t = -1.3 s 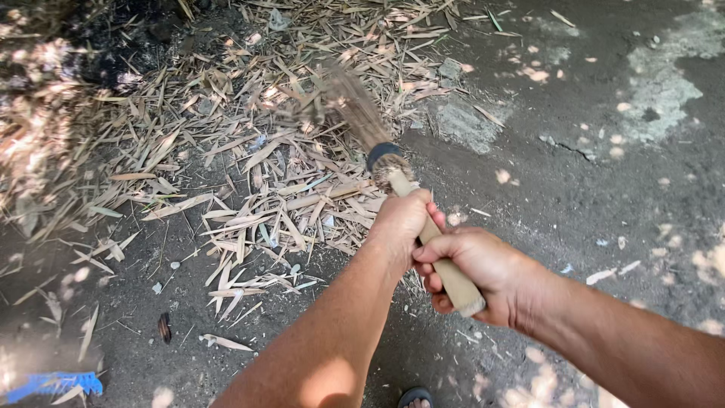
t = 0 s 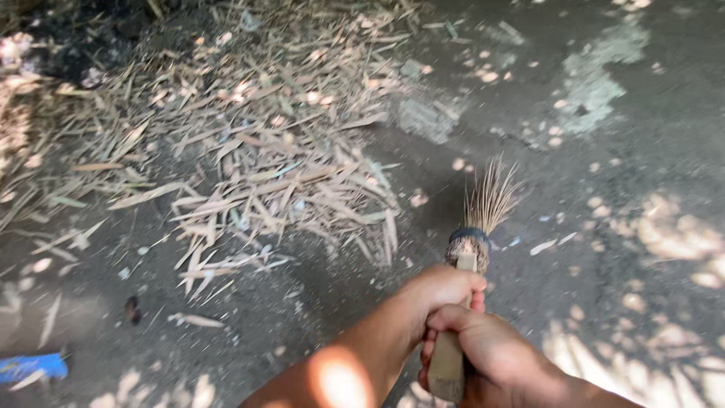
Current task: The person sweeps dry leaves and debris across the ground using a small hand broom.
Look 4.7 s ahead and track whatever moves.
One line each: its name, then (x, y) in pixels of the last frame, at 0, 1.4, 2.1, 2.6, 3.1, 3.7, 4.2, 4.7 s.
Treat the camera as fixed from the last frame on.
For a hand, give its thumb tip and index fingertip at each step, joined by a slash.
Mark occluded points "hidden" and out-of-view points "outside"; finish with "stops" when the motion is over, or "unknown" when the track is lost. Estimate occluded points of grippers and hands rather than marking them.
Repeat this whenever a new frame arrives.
stick broom with wooden handle: (467, 258) (285, 168) (340, 149) (364, 96) (282, 121) (254, 100) (264, 85) (243, 85)
left hand: (486, 284)/(480, 304) (331, 182)/(334, 195) (364, 157)/(356, 170) (369, 120)/(372, 126) (303, 127)/(298, 140) (281, 117)/(281, 120) (293, 110)/(289, 117) (284, 108)/(281, 116)
right hand: (431, 322)/(431, 330) (292, 238)/(300, 243) (340, 172)/(343, 174) (340, 139)/(339, 138) (270, 137)/(272, 137) (247, 111)/(246, 117) (246, 94)/(245, 100) (229, 94)/(229, 100)

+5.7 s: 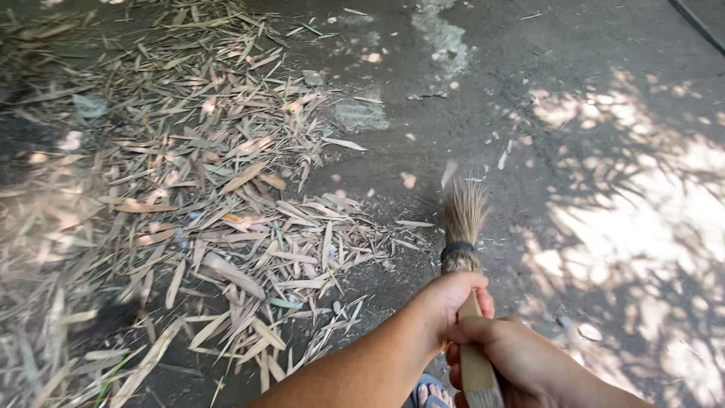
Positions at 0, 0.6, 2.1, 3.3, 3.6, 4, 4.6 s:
stick broom with wooden handle: (462, 270) (278, 253) (358, 322) (376, 305) (284, 303) (320, 344) outside
left hand: (486, 279)/(483, 287) (312, 241)/(323, 254) (397, 316)/(397, 332) (413, 309)/(415, 322) (333, 289)/(339, 301) (343, 316)/(355, 336) outside
right hand: (447, 322)/(448, 341) (371, 320)/(374, 316) outside (373, 377)/(384, 387) (352, 399)/(359, 398) outside outside

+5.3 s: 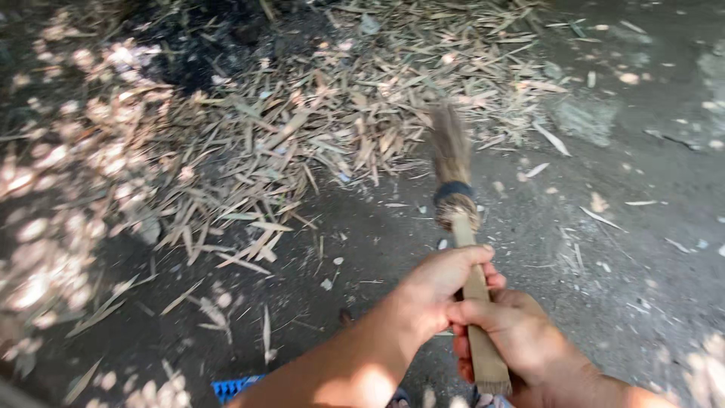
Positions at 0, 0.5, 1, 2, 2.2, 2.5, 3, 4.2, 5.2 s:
stick broom with wooden handle: (459, 224) (494, 231) (562, 172) (486, 183) (421, 150) (461, 122) (557, 179) (504, 95) (700, 141)
left hand: (487, 246)/(490, 261) (521, 255)/(525, 265) (576, 189)/(573, 197) (501, 210)/(502, 218) (445, 166)/(453, 175) (486, 137)/(492, 147) (576, 204)/(569, 216) (550, 124)/(550, 140) outside
right hand: (452, 303)/(460, 321) (532, 306)/(538, 318) (625, 287)/(620, 289) (496, 224)/(504, 228) (492, 198)/(492, 196) (512, 182)/(514, 185) (548, 212)/(552, 219) (522, 160)/(540, 167) (692, 193)/(699, 197)

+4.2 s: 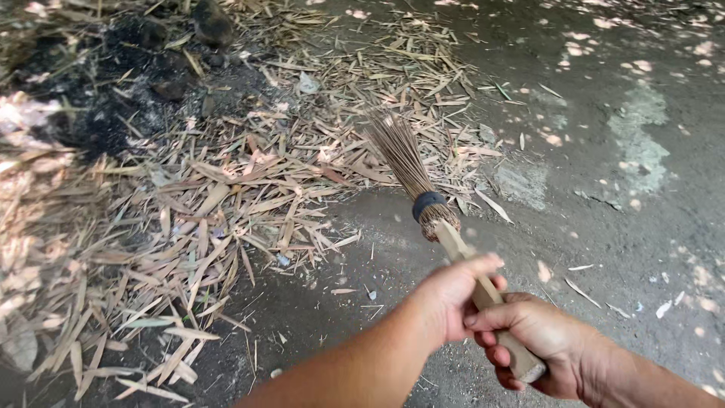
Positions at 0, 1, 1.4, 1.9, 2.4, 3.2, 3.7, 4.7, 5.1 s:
stick broom with wooden handle: (442, 227) (637, 268) (517, 255) (366, 204) (534, 245) (422, 201) (573, 210) (600, 173) (531, 172)
left hand: (493, 256)/(495, 273) (678, 334)/(672, 345) (553, 293)/(550, 304) (429, 224)/(437, 238) (575, 287)/(565, 300) (485, 229)/(484, 237) (608, 244)/(600, 256) (624, 213)/(617, 224) (556, 198)/(550, 204)
right hand: (468, 322)/(488, 331) (642, 337)/(650, 345) (530, 311)/(538, 318) (457, 270)/(455, 271) (524, 310)/(532, 319) (498, 286)/(484, 270) (574, 255)/(579, 263) (616, 230)/(612, 234) (542, 201)/(545, 202)

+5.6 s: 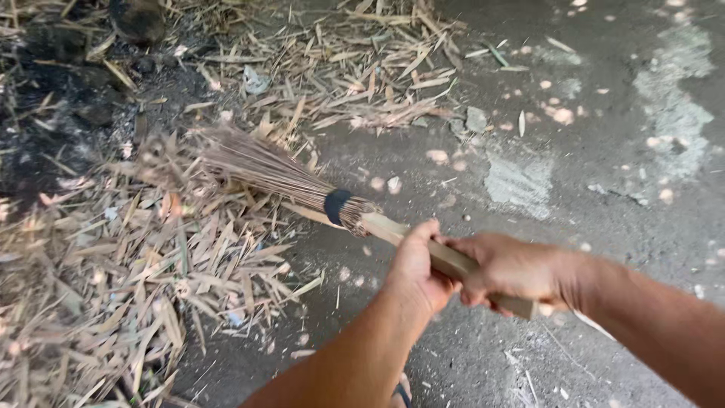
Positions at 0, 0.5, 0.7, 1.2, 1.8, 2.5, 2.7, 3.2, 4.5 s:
stick broom with wooden handle: (356, 215) (443, 243) (352, 256) (464, 212) (633, 199) (502, 166) (561, 172) (401, 161) (470, 112)
left hand: (429, 224)/(438, 235) (489, 269)/(481, 286) (406, 263)/(416, 276) (500, 219)/(498, 236) (656, 231)/(642, 238) (540, 177)/(535, 191) (603, 191)/(604, 207) (437, 162)/(438, 173) (492, 133)/(511, 149)
right hand: (458, 301)/(446, 281) (465, 328)/(473, 328) (416, 332)/(417, 324) (550, 313)/(535, 303) (638, 263)/(632, 272) (568, 237)/(559, 233) (581, 252)/(586, 255) (479, 208)/(468, 203) (538, 160)/(528, 155)

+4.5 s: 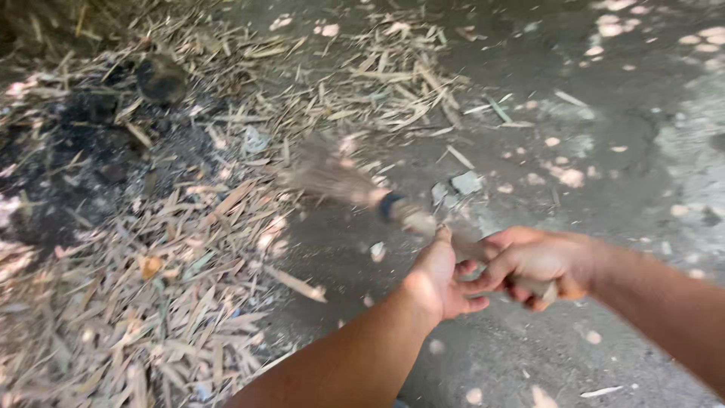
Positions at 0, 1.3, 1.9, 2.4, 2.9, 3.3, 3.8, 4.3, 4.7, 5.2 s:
stick broom with wooden handle: (410, 218) (416, 203) (513, 128) (431, 166) (364, 158) (420, 133) (476, 114) (589, 80) (606, 92) (421, 123)
left hand: (445, 232)/(470, 247) (423, 213)/(432, 234) (437, 150)/(447, 167) (406, 182)/(415, 200) (397, 163)/(409, 169) (451, 141)/(460, 149) (484, 127)/(506, 144) (503, 124)/(505, 146) (477, 152)/(484, 168) (439, 134)/(470, 143)
right hand: (479, 281)/(474, 268) (465, 262)/(445, 236) (546, 185)/(549, 185) (456, 217)/(460, 217) (425, 194)/(423, 184) (488, 166)/(484, 164) (535, 168)/(528, 162) (613, 128)/(619, 123) (604, 119)/(610, 123) (493, 136)/(475, 133)

